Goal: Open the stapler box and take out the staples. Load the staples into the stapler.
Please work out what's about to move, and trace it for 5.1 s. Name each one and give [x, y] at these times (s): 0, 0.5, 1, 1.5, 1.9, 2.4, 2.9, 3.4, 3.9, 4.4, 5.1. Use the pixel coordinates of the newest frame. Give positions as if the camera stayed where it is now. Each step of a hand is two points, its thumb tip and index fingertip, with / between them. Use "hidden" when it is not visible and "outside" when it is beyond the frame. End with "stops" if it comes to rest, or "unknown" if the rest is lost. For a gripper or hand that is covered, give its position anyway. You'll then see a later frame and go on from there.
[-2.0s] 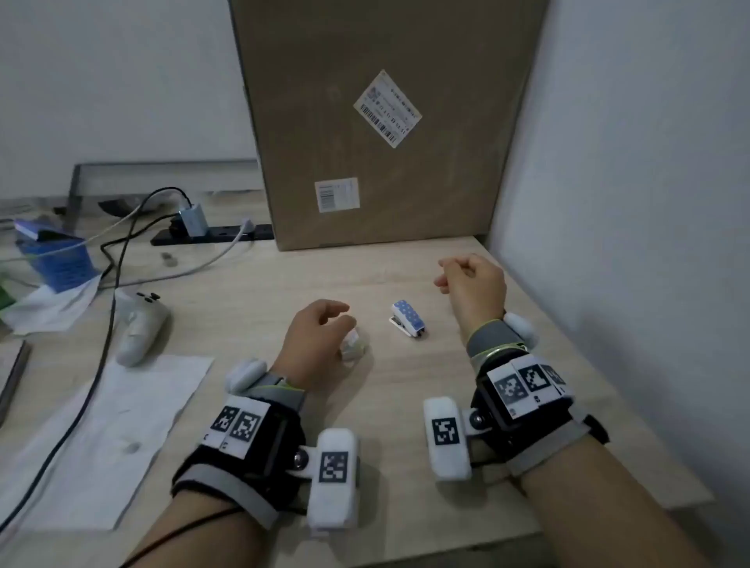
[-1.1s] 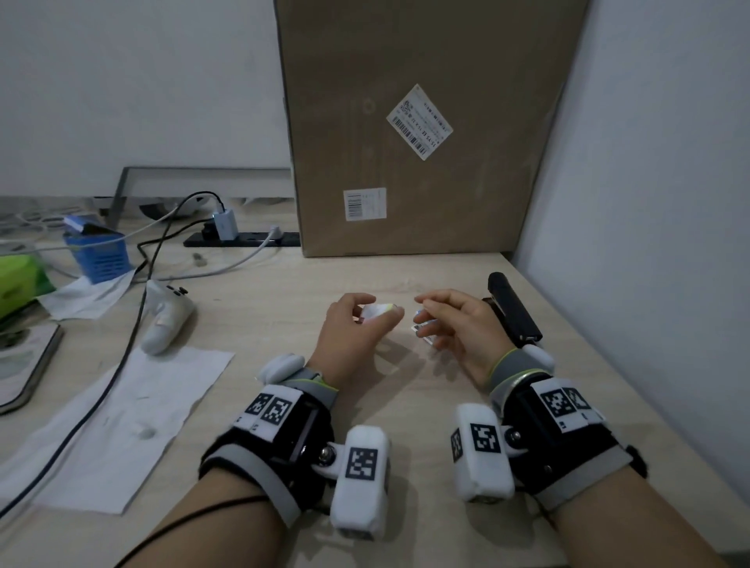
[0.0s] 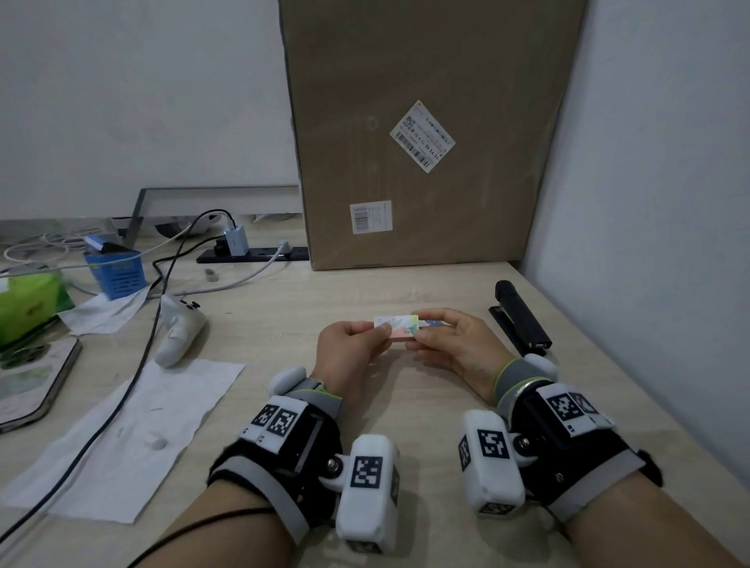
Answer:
small staple box: [396, 327] [401, 324] [408, 326] [399, 327] [402, 337] [401, 333] [402, 331] [381, 323] [377, 319] [394, 321] [401, 332]
strip of staples: hidden hidden hidden hidden hidden hidden hidden [429, 307] [403, 364] [408, 369] [408, 369]
left hand: [388, 328]/[389, 334] [385, 325]/[380, 336] [388, 325]/[379, 336] [410, 321]/[387, 311] [403, 333]/[401, 336] [403, 331]/[401, 334] [409, 326]/[403, 330] [385, 315]/[378, 325] [378, 311]/[373, 320] [387, 319]/[387, 322] [413, 341]/[411, 326]
right hand: [415, 331]/[412, 315] [425, 325]/[419, 316] [434, 317]/[429, 322] [426, 317]/[417, 321] [427, 328]/[428, 306] [407, 342]/[420, 329] [412, 335]/[424, 330] [425, 314]/[424, 310] [400, 364]/[399, 360] [426, 313]/[423, 308] [418, 327]/[412, 315]

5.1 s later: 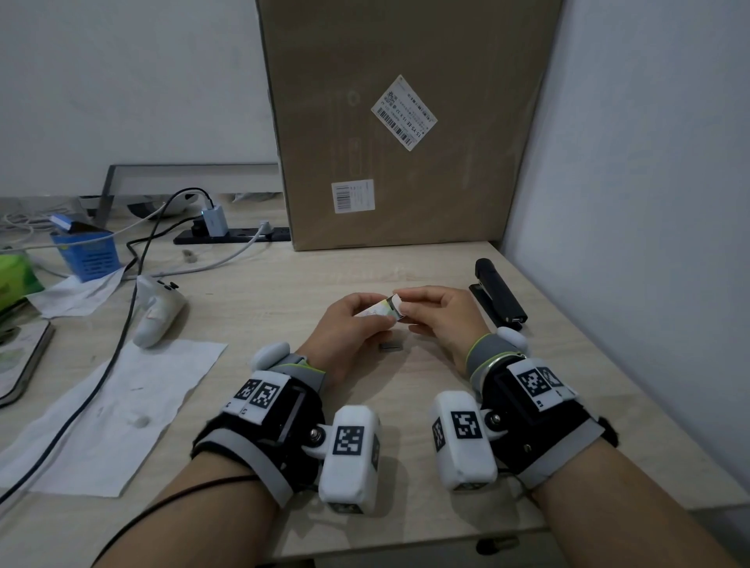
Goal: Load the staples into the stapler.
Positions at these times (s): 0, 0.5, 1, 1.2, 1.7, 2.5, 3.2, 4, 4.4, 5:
small staple box: [383, 309] [383, 306] [362, 301] [356, 314] [361, 314] hidden hidden hidden hidden hidden
small blue and white stapler: [416, 311] [416, 311] [416, 311] [416, 317] [392, 304] [403, 300] [372, 291] [375, 290] [397, 303] [399, 307]
strip of staples: [391, 345] [391, 345] [391, 345] [391, 345] [391, 345] [391, 345] [389, 343] [407, 307] [413, 275] [400, 302]
left hand: [394, 318]/[393, 303] [375, 283]/[414, 308] [354, 300]/[354, 293] [346, 311]/[345, 308] [394, 313]/[394, 299] [393, 311]/[384, 304] [360, 299]/[357, 297] [360, 300]/[357, 299] [386, 309]/[382, 302] [394, 314]/[393, 305]
right hand: [399, 304]/[394, 292] [377, 331]/[383, 286] [427, 291]/[426, 277] [423, 301]/[429, 289] [399, 303]/[394, 283] [449, 270]/[435, 280] [386, 344]/[386, 339] [401, 313]/[400, 298] [417, 277]/[419, 276] [398, 299]/[399, 298]

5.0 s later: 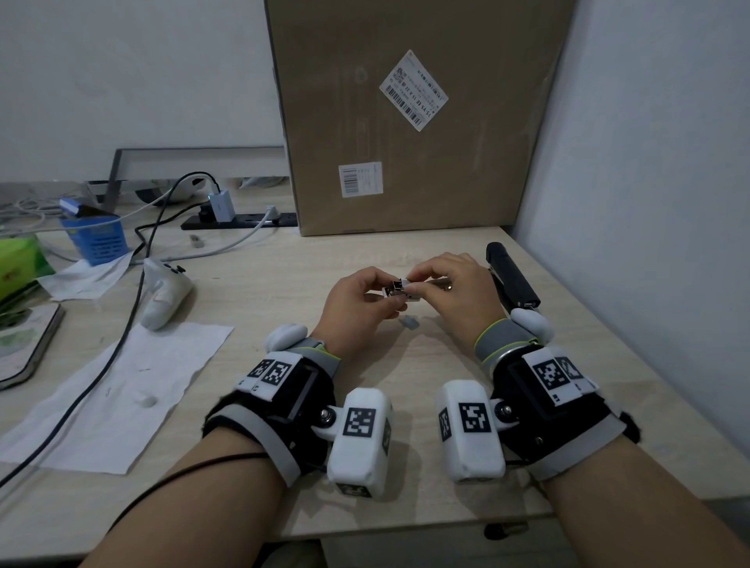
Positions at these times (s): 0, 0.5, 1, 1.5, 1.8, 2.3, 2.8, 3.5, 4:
right hand: [406, 282]/[407, 281] [402, 291]/[403, 285] [400, 289]/[396, 276] [401, 286]/[389, 276] [399, 288]/[389, 288] [400, 289]/[389, 284] [402, 305]/[398, 290] [416, 270]/[410, 262] [412, 266]/[415, 270]

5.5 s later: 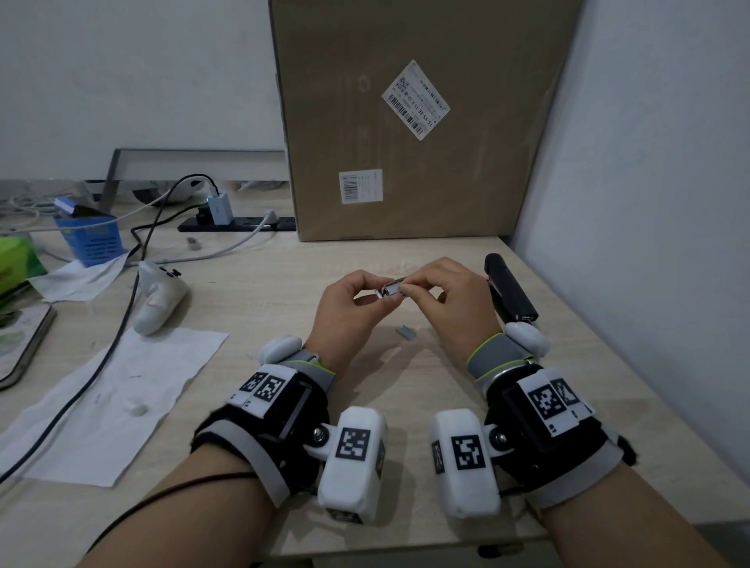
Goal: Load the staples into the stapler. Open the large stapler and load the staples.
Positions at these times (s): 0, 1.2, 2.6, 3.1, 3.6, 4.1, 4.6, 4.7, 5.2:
small blue and white stapler: [396, 287] [388, 294] [443, 301] stops
large black stapler: [510, 288] [510, 288] [510, 288] [507, 281] [403, 274] [412, 285] [440, 277] [440, 272] [410, 263]
left hand: [399, 295]/[392, 290] [396, 283]/[410, 292] [369, 286]/[376, 288] [369, 289]/[378, 289] [389, 286]/[380, 258] [395, 296]/[396, 287] [382, 285]/[379, 280] [380, 282]/[378, 273] [361, 273]/[354, 272]
right hand: [404, 284]/[401, 288] [399, 296]/[392, 273] [439, 305]/[450, 304] [500, 299]/[521, 295] [424, 281]/[414, 260] [407, 287]/[421, 280] [498, 252]/[494, 253] [498, 263]/[480, 266] [416, 295]/[419, 303]

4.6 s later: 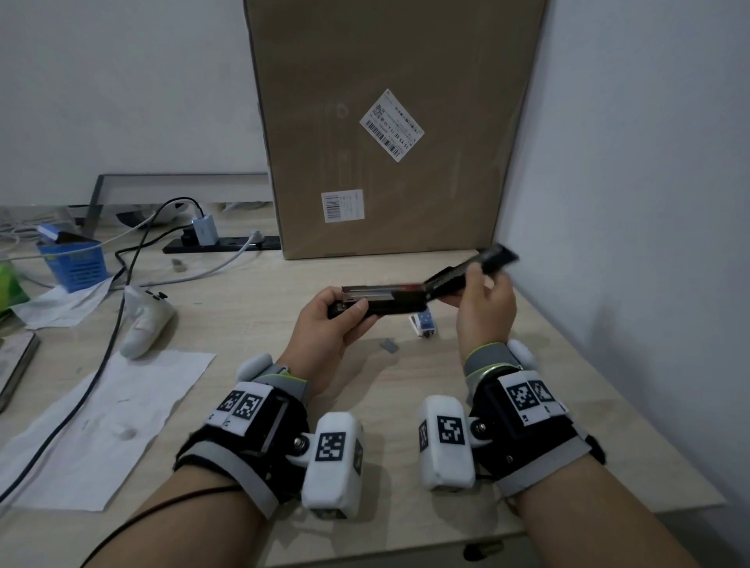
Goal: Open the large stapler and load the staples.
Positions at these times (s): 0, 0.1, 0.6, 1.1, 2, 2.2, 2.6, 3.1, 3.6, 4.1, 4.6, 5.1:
large black stapler: [416, 293] [416, 289] [388, 281] [381, 284] [399, 312] [399, 314] [405, 317] [403, 320] [404, 320] [400, 328] [398, 297] [411, 288]
strip of staples: [389, 345] [389, 345] [389, 345] [395, 323] [407, 277] [406, 281] [397, 281] [385, 293] [375, 309] [376, 315] hidden hidden
left hand: [364, 302]/[361, 297] [362, 299]/[360, 291] [344, 291]/[337, 290] [342, 292]/[337, 292] [370, 312]/[364, 312] [370, 312]/[366, 311] [378, 321]/[371, 314] [380, 326]/[373, 319] [381, 329]/[377, 319] [386, 332]/[380, 323] [362, 310]/[353, 304] [361, 306]/[354, 294]
right hand: [472, 267]/[469, 268] [472, 277]/[457, 280] [397, 310]/[400, 317] [385, 327]/[390, 334] [411, 278]/[407, 265] [404, 287]/[404, 270] [402, 284]/[396, 278] [388, 297]/[386, 292] [378, 310]/[378, 303] [378, 317]/[380, 308] [445, 261]/[434, 299] [459, 277]/[444, 276]

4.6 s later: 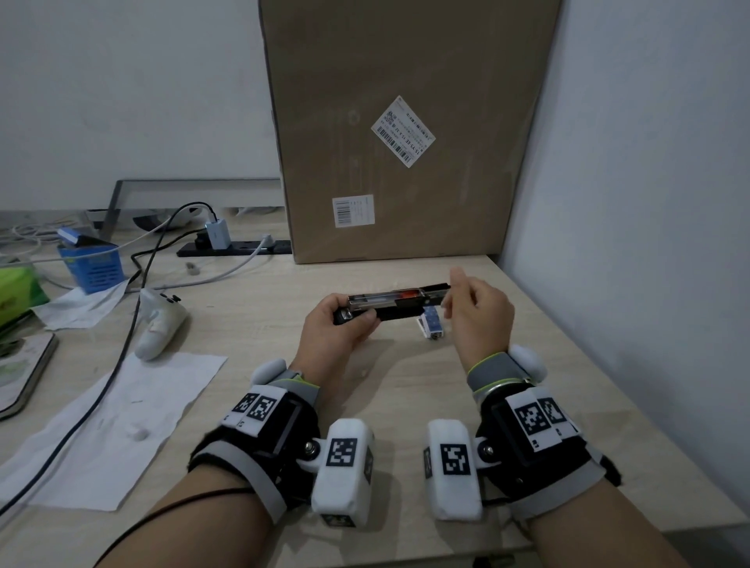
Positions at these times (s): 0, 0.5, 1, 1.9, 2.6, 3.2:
large black stapler: [408, 302] [421, 293] [397, 306] [383, 318] [502, 298] [498, 296]
left hand: [372, 315]/[363, 309] [371, 311]/[364, 299] [384, 317]/[383, 304] [364, 288]/[359, 305] [348, 326]/[335, 314] [359, 325]/[344, 317]
right hand: [455, 267]/[444, 305] [469, 283]/[454, 281] [407, 301]/[403, 286] [393, 324]/[388, 307] [502, 309]/[512, 316] [495, 289]/[510, 275]

